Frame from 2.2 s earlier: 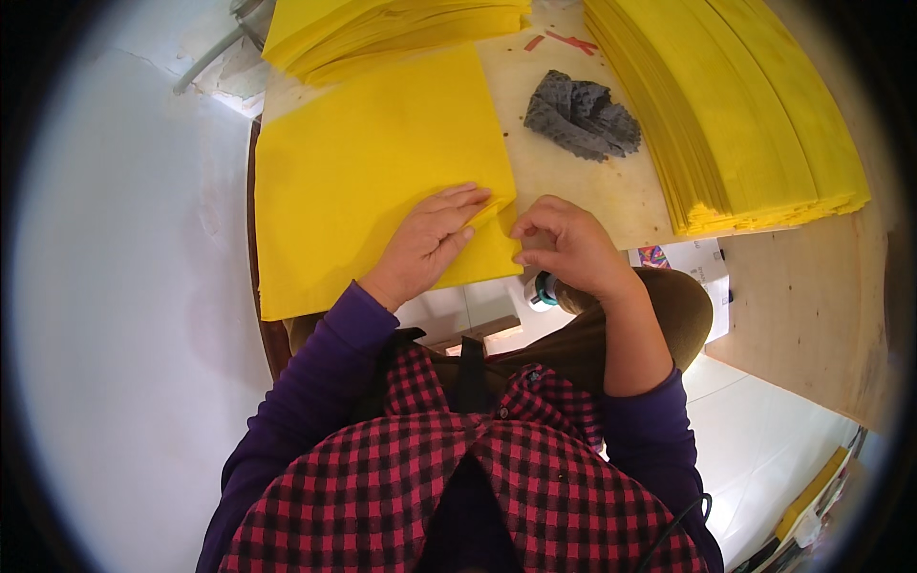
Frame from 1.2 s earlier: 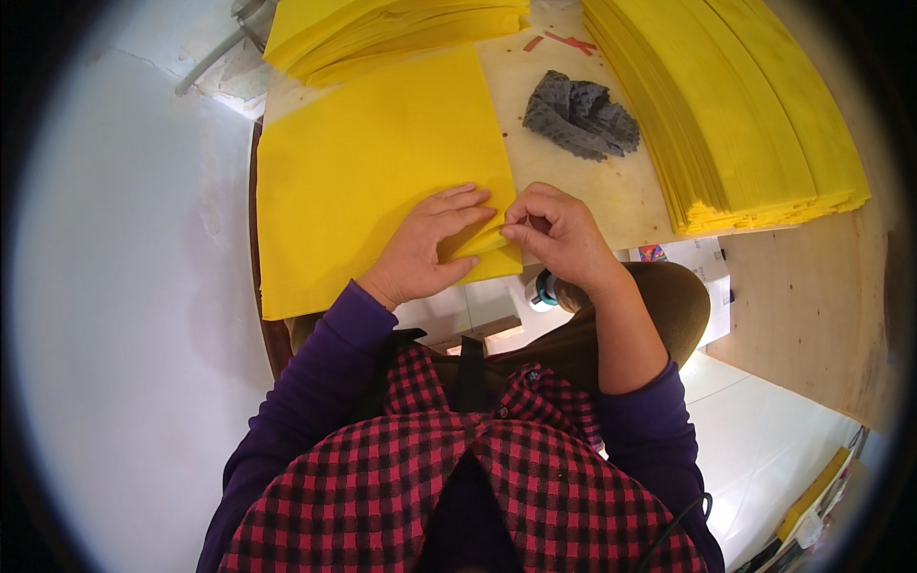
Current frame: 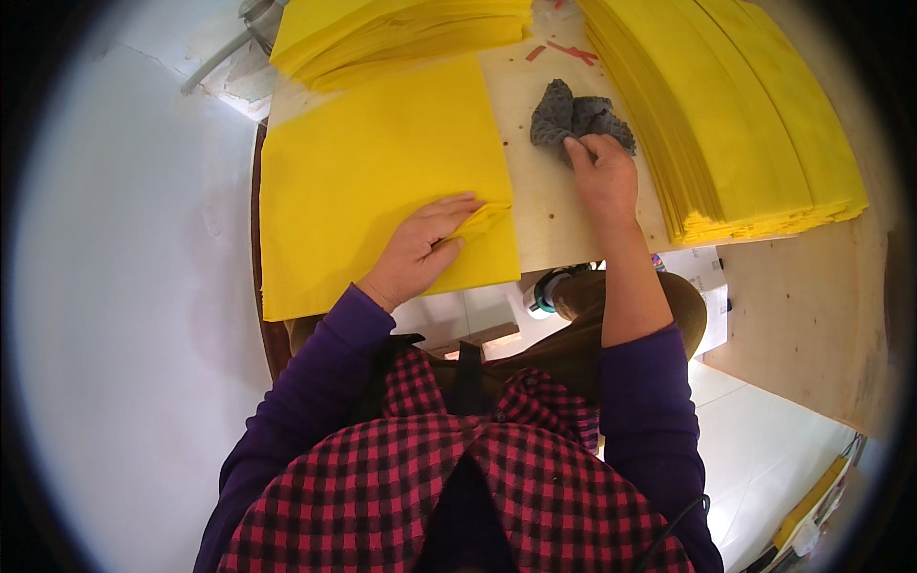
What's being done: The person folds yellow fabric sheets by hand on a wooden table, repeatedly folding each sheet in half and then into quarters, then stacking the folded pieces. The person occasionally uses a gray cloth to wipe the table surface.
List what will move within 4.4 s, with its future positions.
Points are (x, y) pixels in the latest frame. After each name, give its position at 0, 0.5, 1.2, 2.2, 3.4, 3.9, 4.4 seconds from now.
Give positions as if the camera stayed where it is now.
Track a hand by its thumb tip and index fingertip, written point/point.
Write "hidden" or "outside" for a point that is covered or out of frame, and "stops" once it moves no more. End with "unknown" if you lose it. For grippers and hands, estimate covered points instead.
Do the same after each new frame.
left hand: (456, 241)/(475, 216) (456, 241)/(472, 216) (457, 241)/(472, 219) (451, 257)/(480, 210) (465, 281)/(486, 214) (449, 268)/(485, 217) (454, 268)/(486, 217)
right hand: (568, 146)/(574, 143) (524, 263)/(519, 246) (506, 261)/(509, 246) (516, 232)/(522, 219) (499, 243)/(509, 237) (520, 203)/(514, 200) (552, 182)/(535, 155)

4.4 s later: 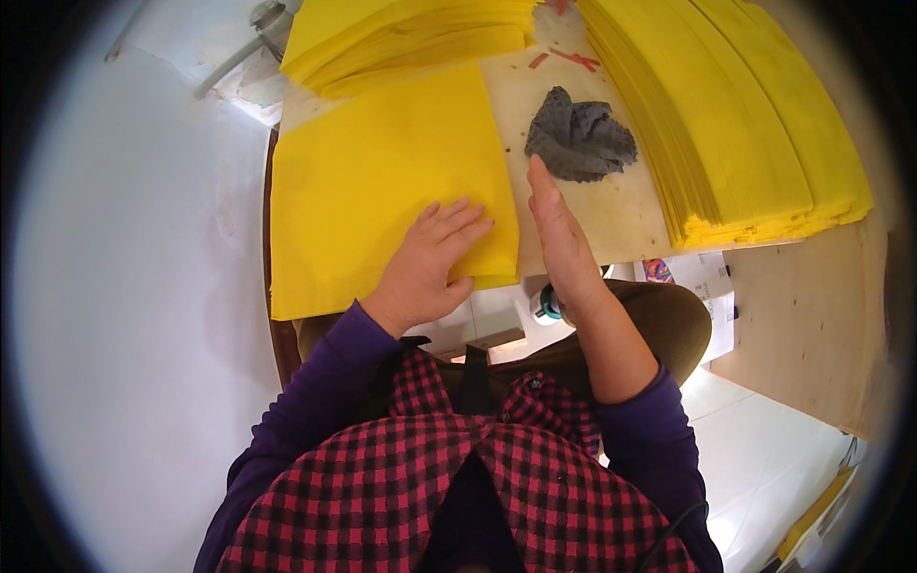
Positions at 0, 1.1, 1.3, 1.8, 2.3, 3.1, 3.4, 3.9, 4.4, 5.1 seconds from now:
left hand: (457, 272)/(488, 222) (461, 267)/(478, 228) (462, 263)/(480, 224) (460, 241)/(461, 216) (462, 242)/(466, 219) (464, 270)/(474, 225) (454, 249)/(468, 222) stops
right hand: (550, 187)/(537, 161) (502, 262)/(481, 212) (517, 239)/(509, 203) (537, 254)/(537, 236) (517, 266)/(517, 253) (505, 239)/(512, 233) (527, 244)/(528, 234) (515, 261)/(516, 252) (565, 170)/(575, 162) (515, 262)/(516, 250)

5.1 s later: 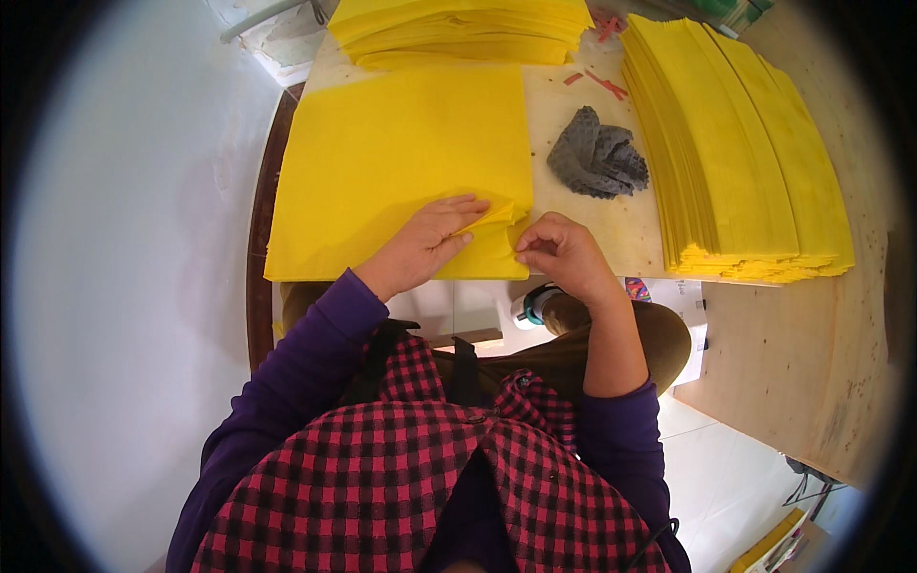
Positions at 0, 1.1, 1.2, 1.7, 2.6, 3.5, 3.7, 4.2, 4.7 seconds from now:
yellow fabric sheets: (405, 169) (407, 168) (406, 167) (405, 167) (404, 165) (396, 168) (386, 171) (384, 168) (395, 162)
left hand: (468, 236)/(483, 215) (462, 261)/(487, 218) (460, 251)/(484, 217) (460, 254)/(491, 219) (461, 258)/(490, 221) (310, 257)/(317, 223) (285, 256)/(280, 225) (293, 235)/(295, 223) (298, 211)/(307, 208)
right hand: (520, 259)/(523, 248) (519, 246)/(525, 238) (525, 238)/(527, 224) (526, 239)/(545, 173) (543, 210)/(544, 169) (527, 227)/(521, 218) (532, 225)/(524, 217) (549, 218)/(544, 204) (542, 190)/(539, 179)

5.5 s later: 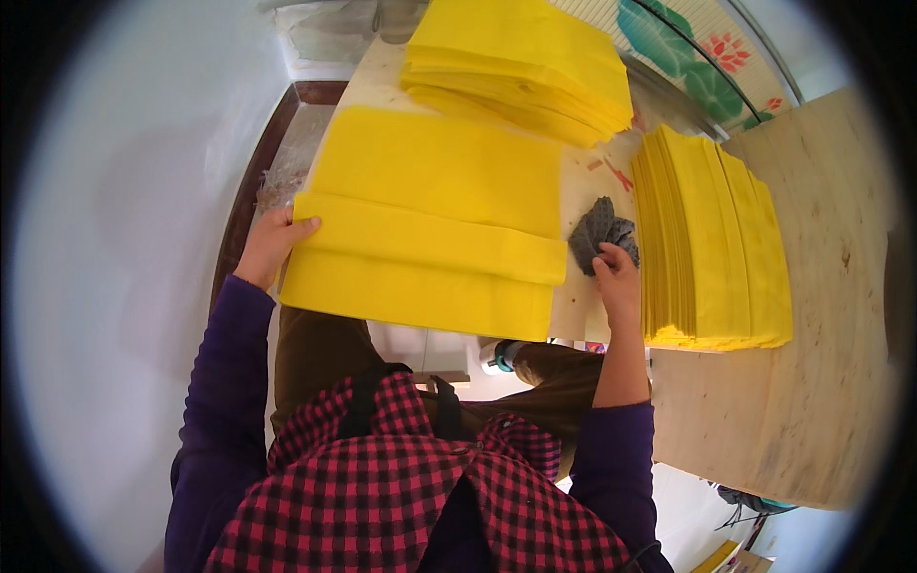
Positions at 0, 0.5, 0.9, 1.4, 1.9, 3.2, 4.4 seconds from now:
left hand: (317, 219)/(325, 217) (314, 210)/(324, 222) (314, 208)/(325, 217) (311, 201)/(314, 219) (316, 189)/(326, 202) (327, 234)/(336, 204) (327, 227)/(336, 204)
right hand: (597, 252)/(601, 249) (585, 259)/(573, 259) (576, 268)/(569, 262) (558, 251)/(565, 233) (555, 225)/(561, 207) (480, 256)/(496, 210) (456, 351)/(462, 299)

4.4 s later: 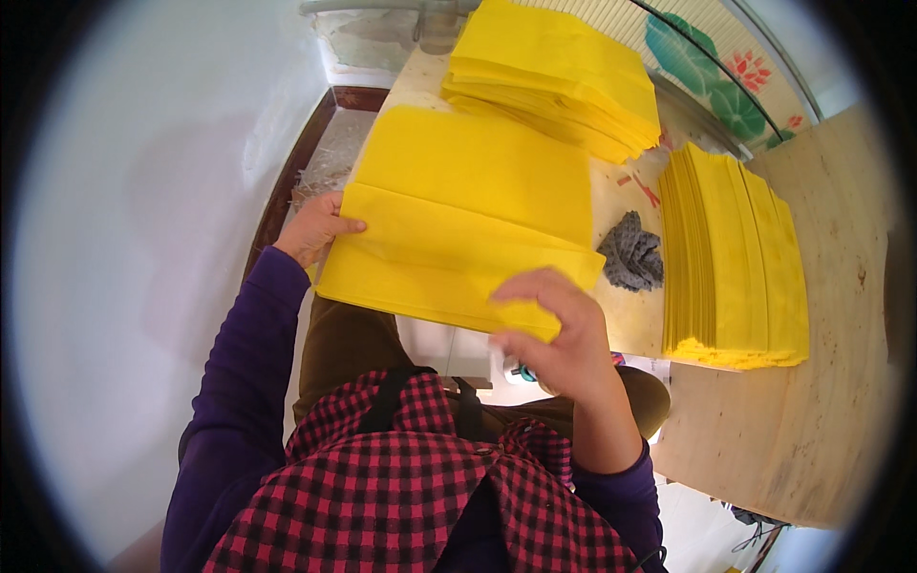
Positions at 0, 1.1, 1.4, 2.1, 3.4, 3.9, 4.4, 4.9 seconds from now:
left hand: (367, 225)/(376, 204) (359, 197)/(369, 203) (329, 186)/(358, 201) (349, 239)/(358, 226) (355, 249)/(353, 197) (340, 235)/(351, 223) (336, 231)/(347, 221) (339, 220)/(337, 225)
right hand: (490, 345)/(499, 295) (455, 316)/(465, 270) (458, 291)/(469, 251) (570, 290)/(609, 238) (563, 297)/(590, 253) (577, 293)/(580, 277) (582, 283)/(582, 275) (583, 269)/(579, 261)

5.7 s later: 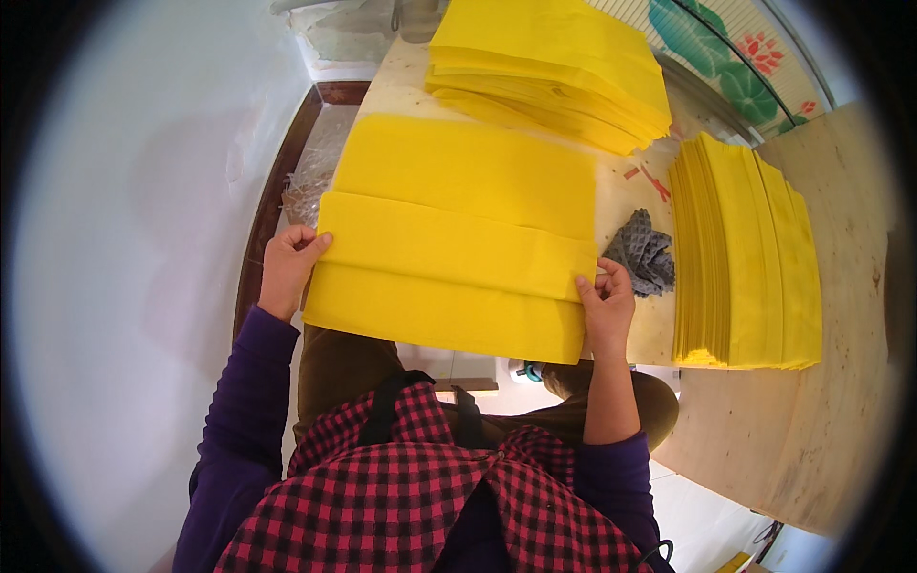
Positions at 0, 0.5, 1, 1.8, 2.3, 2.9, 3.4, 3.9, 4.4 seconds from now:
left hand: (328, 236)/(322, 245) (328, 239)/(319, 242) (334, 239)/(321, 241) (328, 239)/(315, 238) (330, 241)/(316, 241) (330, 243)/(318, 246) (321, 222)/(316, 200) (500, 271)/(484, 218) (365, 235)/(340, 193)
right hand: (579, 278)/(593, 262) (576, 277)/(593, 258) (571, 269)/(596, 238) unknown

